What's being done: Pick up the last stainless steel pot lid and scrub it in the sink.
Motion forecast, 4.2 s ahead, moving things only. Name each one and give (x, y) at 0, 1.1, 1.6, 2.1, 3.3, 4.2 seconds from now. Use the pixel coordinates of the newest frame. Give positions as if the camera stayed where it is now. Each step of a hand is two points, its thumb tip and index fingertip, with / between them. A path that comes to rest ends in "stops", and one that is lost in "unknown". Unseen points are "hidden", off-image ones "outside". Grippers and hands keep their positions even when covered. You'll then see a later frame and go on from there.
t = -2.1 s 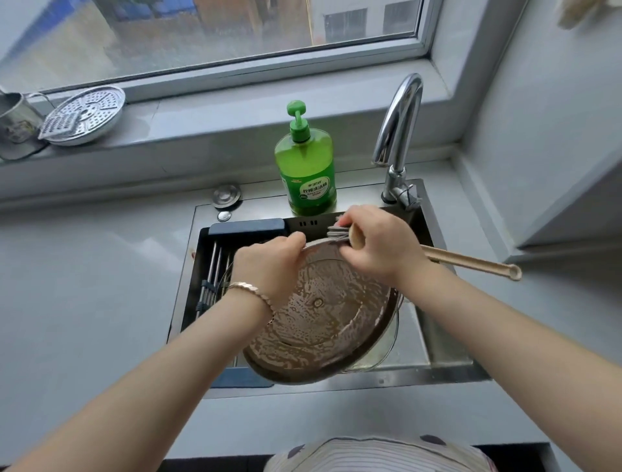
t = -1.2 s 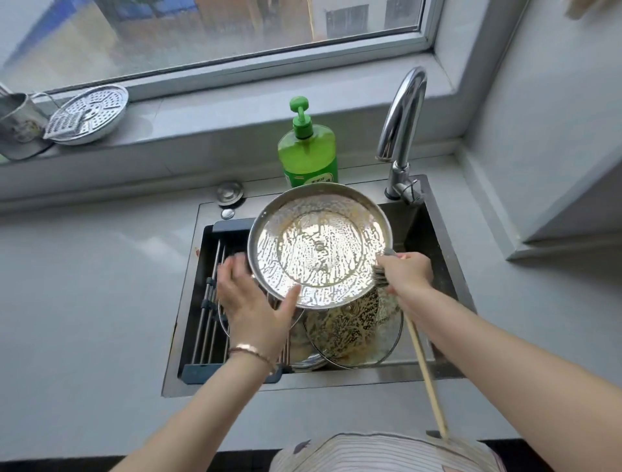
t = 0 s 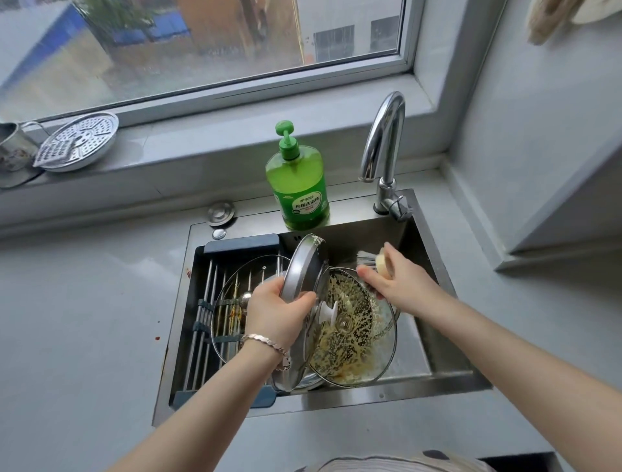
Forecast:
stainless steel pot lid with white knob: (304, 311) (322, 323) (307, 291) (307, 324) (278, 290) (270, 281)
long-handled dish brush: (413, 292) (403, 285) (387, 331) (402, 278) (401, 324) (395, 326)
left hand: (312, 292)/(310, 294) (340, 313)/(330, 317) (273, 247)/(297, 275) (292, 247)/(312, 278) (221, 253)/(251, 263) (210, 249)/(243, 261)
right hand: (355, 267)/(380, 242) (342, 238)/(352, 252) (294, 331)/(299, 305) (299, 274)/(300, 256) (302, 300)/(304, 295) (306, 284)/(315, 296)

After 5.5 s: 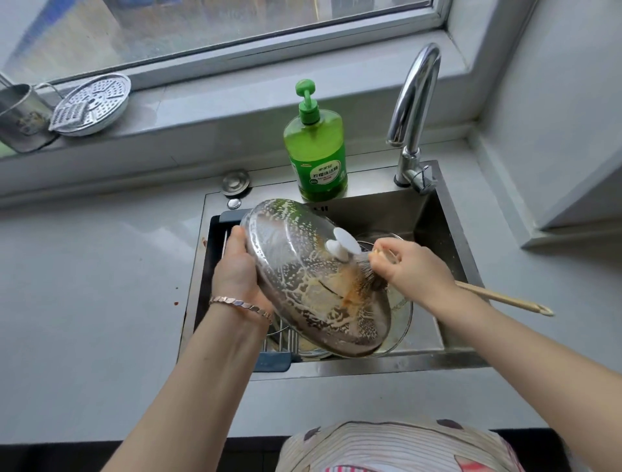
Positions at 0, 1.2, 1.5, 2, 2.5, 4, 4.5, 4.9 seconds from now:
stainless steel pot lid with white knob: (317, 277) (319, 273) (308, 269) (304, 266) (279, 239) (338, 286) (325, 287) (313, 281)
long-handled dish brush: (455, 285) (386, 304) (445, 317) (432, 313) (421, 323) (430, 303) (458, 309) (442, 326)
left hand: (251, 222)/(279, 227) (307, 266)/(310, 264) (300, 262)/(296, 260) (297, 256)/(290, 250) (273, 236)/(270, 233) (328, 294)/(338, 276) (326, 304)/(325, 277) (311, 298)/(306, 267)
right hand: (364, 252)/(371, 258) (333, 241)/(341, 246) (353, 268)/(352, 253) (348, 270)/(353, 245) (333, 279)/(341, 248) (359, 227)/(368, 239) (365, 266)/(367, 253) (343, 293)/(341, 267)

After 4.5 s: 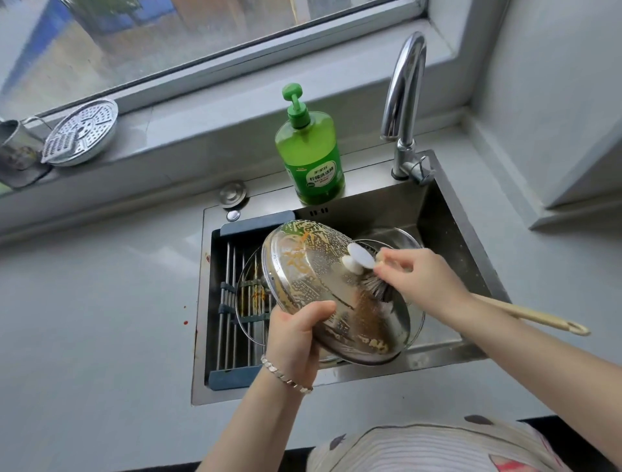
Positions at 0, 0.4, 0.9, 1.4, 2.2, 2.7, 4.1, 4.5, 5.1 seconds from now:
stainless steel pot lid with white knob: (334, 292) (321, 287) (297, 271) (308, 268) (337, 273) (346, 291) (343, 289) (358, 288) (400, 278)
long-handled dish brush: (473, 300) (460, 320) (467, 314) (467, 311) (514, 275) (503, 268) (422, 268) (433, 263) (423, 255)
left hand: (337, 310)/(333, 281) (322, 305)/(313, 273) (293, 280)/(292, 271) (310, 301)/(308, 287) (318, 338)/(316, 312) (322, 353)/(332, 319) (348, 303)/(349, 286) (361, 297)/(358, 281) (348, 282)/(328, 280)
right hand: (372, 266)/(373, 252) (353, 297)/(348, 269) (372, 270)/(371, 251) (367, 303)/(357, 275) (414, 236)/(416, 213) (397, 253)/(392, 227) (375, 242)/(382, 258) (390, 241)/(397, 248) (384, 265)/(393, 244)

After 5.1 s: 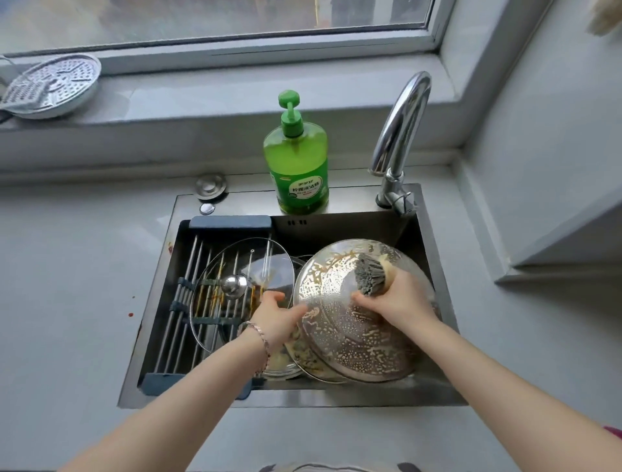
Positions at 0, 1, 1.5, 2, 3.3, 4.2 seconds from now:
stainless steel pot lid with white knob: (362, 311) (292, 332) stops
long-handled dish brush: (389, 292) (390, 295) (330, 226) (315, 219) (328, 303) (403, 315)
glass pot lid with metal knob: (241, 296) (241, 296) (241, 296) (241, 296) (244, 291) (279, 288)
left hand: (310, 306)/(290, 298) (276, 223)/(279, 209) (303, 86)/(299, 110) (303, 99)/(306, 119) (183, 313)/(216, 313) (227, 243)/(251, 285)
right hand: (348, 295)/(362, 275) (329, 262)/(342, 263) (325, 154)/(303, 176) (306, 150)/(285, 165) (308, 268)/(309, 294) (298, 276)/(313, 281)

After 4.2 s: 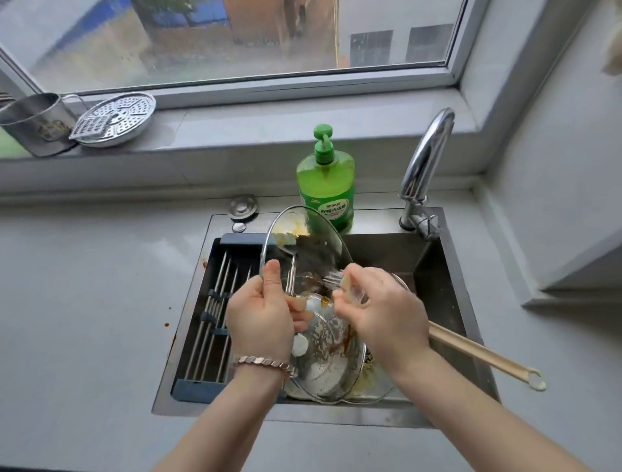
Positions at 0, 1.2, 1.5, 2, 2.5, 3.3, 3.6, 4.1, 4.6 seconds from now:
long-handled dish brush: (434, 331) (395, 310) (439, 359) (433, 363) (451, 374) (364, 353) (425, 376) (388, 328) (378, 320)
glass pot lid with metal knob: (314, 302) (320, 312) (324, 316) (305, 290) (308, 303) (314, 315) (319, 324) (327, 340) (330, 359)
left hand: (273, 257)/(292, 297) (269, 267)/(291, 299) (262, 274)/(286, 305) (247, 260)/(276, 291) (229, 274)/(249, 293) (258, 270)/(276, 295) (263, 274)/(282, 300) (278, 276)/(288, 313) (299, 283)/(298, 324)
right hand: (334, 291)/(347, 295) (370, 277)/(369, 296) (337, 310)/(350, 319) (338, 302)/(347, 312) (347, 339)/(353, 332) (330, 345)/(342, 277) (341, 339)/(328, 291) (351, 311)/(328, 279) (339, 308)/(327, 271)

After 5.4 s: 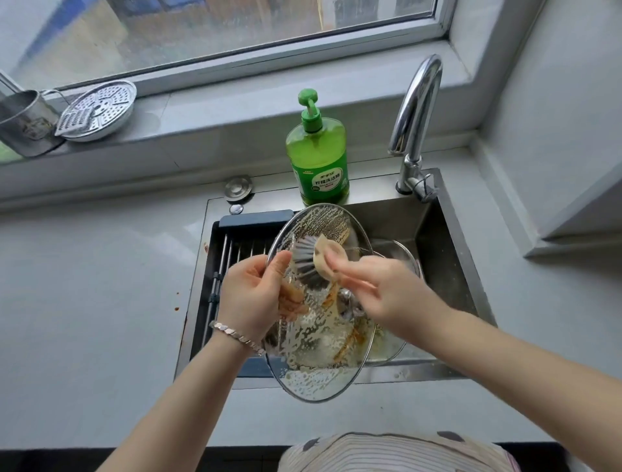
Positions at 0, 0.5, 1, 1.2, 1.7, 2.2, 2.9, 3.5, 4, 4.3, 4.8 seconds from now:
long-handled dish brush: (374, 280) (405, 276) (403, 321) (396, 312) (419, 276) (418, 305) (420, 265) (403, 239) (410, 258) (418, 268) (446, 312)
glass pot lid with metal knob: (320, 303) (319, 297) (322, 274) (337, 277) (352, 293) (336, 310) (339, 304) (330, 313) (332, 311) (330, 299) (335, 292)
left hand: (291, 252)/(290, 280) (280, 248)/(280, 273) (291, 247)/(296, 274) (312, 281)/(315, 296) (293, 316)/(334, 252) (297, 348)/(325, 264) (298, 342)/(333, 263) (285, 350)/(325, 271) (286, 349)/(324, 268) (289, 341)/(323, 260) (298, 338)/(309, 249)
right hand: (340, 279)/(322, 247) (372, 267)/(363, 233) (354, 250)/(361, 272) (358, 253)/(362, 267) (361, 289)/(361, 254) (352, 288)/(320, 262) (361, 241)/(337, 206) (367, 219)/(342, 192) (373, 241)/(358, 215) (374, 253)/(364, 225) (398, 254)/(403, 257)

